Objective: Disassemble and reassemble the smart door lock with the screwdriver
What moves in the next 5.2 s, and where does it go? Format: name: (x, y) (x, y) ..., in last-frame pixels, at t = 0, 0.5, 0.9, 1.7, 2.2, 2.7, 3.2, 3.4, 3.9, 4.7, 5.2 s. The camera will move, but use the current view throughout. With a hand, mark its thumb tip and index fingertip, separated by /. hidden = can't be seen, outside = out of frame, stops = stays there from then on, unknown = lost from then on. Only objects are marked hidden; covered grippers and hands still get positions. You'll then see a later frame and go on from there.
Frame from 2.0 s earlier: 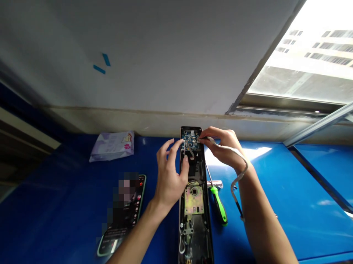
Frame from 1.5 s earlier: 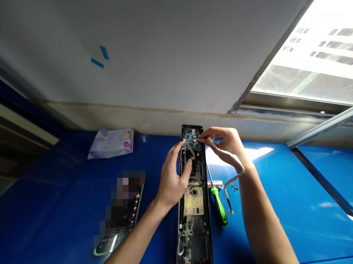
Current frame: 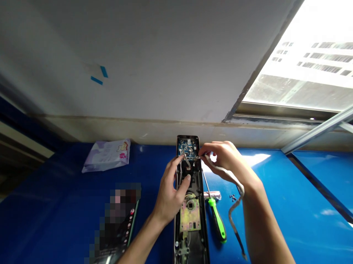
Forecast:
white wrapped cable: (237, 183) (228, 191) (212, 193) (210, 200) (232, 243) (241, 228) (199, 186) (190, 182) (188, 189) (184, 176) (185, 176)
black metal back plate: hidden (252, 190) (252, 190) (252, 190) (253, 191) (257, 194) (263, 199) (256, 202) (219, 207) (233, 197) (219, 197)
left hand: (188, 174)/(184, 157) (191, 173)/(189, 160) (193, 174)/(188, 159) (190, 173)/(184, 160) (250, 196)/(248, 194) (240, 207)/(230, 204) (196, 183)/(192, 206) (183, 184)/(187, 192) (186, 189)/(191, 193) (174, 182)/(179, 179) (174, 182)/(180, 178)
right hand: (204, 158)/(200, 161) (206, 161)/(200, 166) (203, 161)/(197, 162) (203, 163)/(194, 161) (248, 180)/(252, 176) unknown

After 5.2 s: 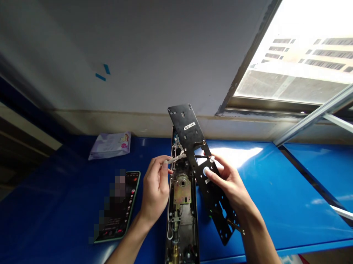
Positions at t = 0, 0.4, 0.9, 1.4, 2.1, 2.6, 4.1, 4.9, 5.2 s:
white wrapped cable: (176, 158) (205, 164) (210, 177) (217, 187) (216, 184) (189, 195) (197, 199) stops
black metal back plate: (204, 172) (201, 172) (192, 176) (182, 181) (181, 187) (181, 193) (183, 195) (182, 193) (182, 192)
left hand: (167, 162)/(172, 161) (180, 165)/(187, 166) (162, 161)/(174, 156) (158, 163)/(175, 163) (180, 162)/(175, 161) (180, 166)/(177, 166) (178, 166)/(168, 152) (176, 161)/(179, 154) (177, 163)/(178, 153)
right hand: (205, 170)/(205, 155) (204, 172)/(204, 155) (194, 180)/(195, 160) (187, 186)/(190, 164) (188, 175)/(191, 159) (187, 173)/(179, 168) (189, 176)/(182, 174) (179, 157)/(176, 158) (180, 157)/(177, 157)

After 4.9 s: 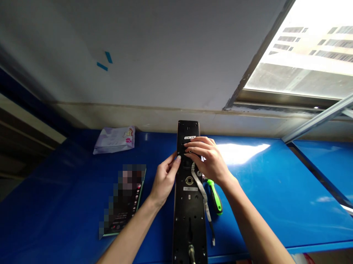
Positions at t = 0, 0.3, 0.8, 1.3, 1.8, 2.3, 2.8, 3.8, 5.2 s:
black metal back plate: (190, 190) (190, 188) (190, 188) (191, 189) (193, 181) stops
green and black screwdriver: (213, 191) (213, 191) (213, 191) (216, 193) (236, 159) (236, 153) (254, 149) (282, 163) (280, 164)
left hand: (183, 156)/(185, 149) (184, 159)/(185, 149) (185, 158)/(184, 148) (188, 160)/(186, 148) (186, 157)/(180, 143) (195, 150)/(194, 151) (201, 152)/(203, 143) (222, 178)/(227, 180) (223, 181)/(222, 180)
right hand: (186, 153)/(183, 153) (187, 153)/(184, 152) (187, 153)/(185, 151) (209, 179)/(216, 178) (227, 160)/(227, 158) (223, 154)/(226, 152) (242, 149)/(249, 146) (263, 154)/(272, 152) (258, 156)/(268, 155)

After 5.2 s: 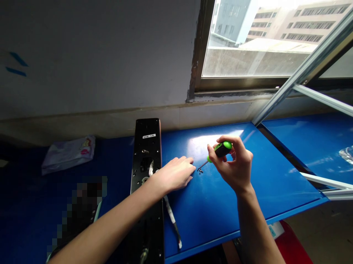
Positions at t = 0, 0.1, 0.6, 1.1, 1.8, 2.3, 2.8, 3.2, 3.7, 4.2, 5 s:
green and black screwdriver: (216, 154) (214, 154) (216, 147) (171, 144) (136, 131) (136, 136) (124, 143) (92, 155) outside outside hidden
small black screw: hidden (198, 169) (187, 165) (142, 177) (122, 172) (123, 177) (125, 178) (116, 185) outside outside hidden
left hand: (191, 177)/(192, 175) (190, 177)/(190, 176) (188, 172)/(188, 170) (161, 171)/(163, 172) (142, 174)/(141, 176) (144, 177)/(143, 178) (147, 176)/(146, 177) (144, 179)/(143, 181) (144, 229)/(145, 214) (156, 260)/(142, 203) (156, 262)/(155, 217)
right hand: (210, 147)/(217, 144) (208, 148)/(214, 145) (206, 138)/(220, 134) (154, 130)/(177, 119) (120, 121)/(140, 108) (128, 130)/(132, 115) (119, 144)/(112, 122) (115, 168)/(44, 120) unknown

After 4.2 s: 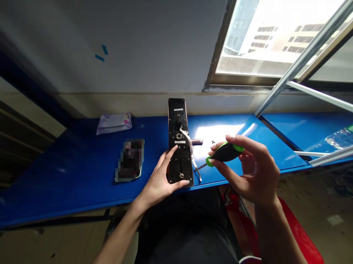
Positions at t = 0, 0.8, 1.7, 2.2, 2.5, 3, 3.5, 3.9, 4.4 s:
green and black screwdriver: (220, 156) (209, 173) (210, 169) (208, 167) (210, 166) (210, 169) (212, 174) (212, 173) (210, 168)
left hand: (186, 180)/(176, 147) (187, 179)/(185, 155) (187, 179)/(184, 158) stops
right hand: (212, 164)/(226, 138) (201, 177)/(204, 157) (219, 169)/(215, 152) (215, 170)/(210, 152) (219, 168)/(212, 149) (217, 171)/(215, 154) (212, 173)/(214, 158) (214, 172)/(215, 156) (220, 173)/(213, 153)

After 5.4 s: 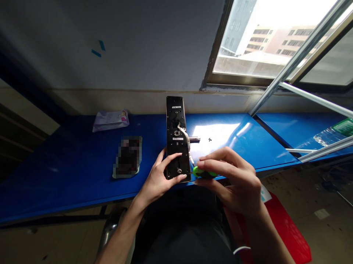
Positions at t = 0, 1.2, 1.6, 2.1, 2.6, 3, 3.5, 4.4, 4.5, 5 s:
green and black screwdriver: (203, 173) (227, 106) (223, 104) (226, 107) (228, 110) (227, 110) (225, 113) (231, 108) (235, 104) (237, 104)
small black screw: hidden hidden hidden hidden hidden hidden hidden (214, 119) (212, 117) (202, 122)
left hand: (185, 175)/(182, 154) (203, 127)/(206, 129) (198, 132)/(199, 135) (198, 134)/(197, 139) (199, 135)/(197, 140) (201, 137)/(197, 140) (202, 142)/(208, 139) (205, 136)/(206, 134) (205, 133)/(205, 132) (202, 127)/(204, 128)
right hand: (202, 176)/(195, 163) (217, 114)/(234, 90) (216, 109)/(231, 90) (219, 109)/(234, 93) (223, 110)/(238, 95) (222, 110)/(235, 97) (220, 113)/(229, 102) (226, 108)/(239, 95) (230, 103)/(246, 90) (238, 96)/(255, 89)

